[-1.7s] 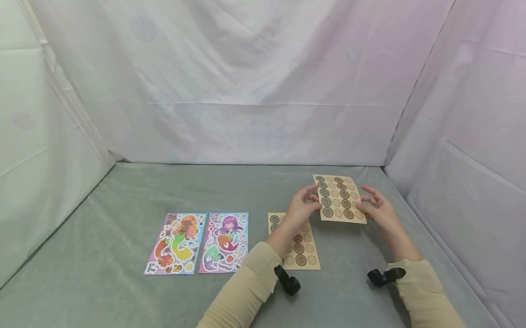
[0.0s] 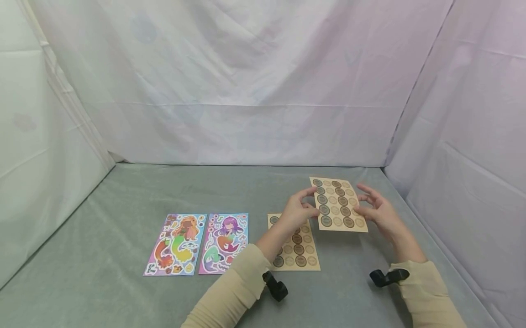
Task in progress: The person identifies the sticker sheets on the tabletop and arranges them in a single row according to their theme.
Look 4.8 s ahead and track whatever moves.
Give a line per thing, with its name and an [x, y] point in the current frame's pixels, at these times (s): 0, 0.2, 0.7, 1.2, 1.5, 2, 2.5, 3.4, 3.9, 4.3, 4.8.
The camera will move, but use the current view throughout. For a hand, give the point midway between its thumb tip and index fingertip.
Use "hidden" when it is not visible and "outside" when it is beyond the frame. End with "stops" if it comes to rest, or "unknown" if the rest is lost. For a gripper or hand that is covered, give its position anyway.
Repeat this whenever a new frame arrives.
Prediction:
tan sheet of round stickers: [338, 203] [338, 205] [338, 210] [338, 214] [340, 218] [340, 225] [339, 229] [341, 236] stops
left hand: [321, 200] [321, 201] [320, 207] [320, 212] [322, 216] [322, 221] [322, 225] [323, 235] [324, 238] stops
right hand: [357, 197] [357, 198] [354, 206] [354, 208] [357, 209] [356, 214] [355, 218] [355, 225] [354, 228] stops

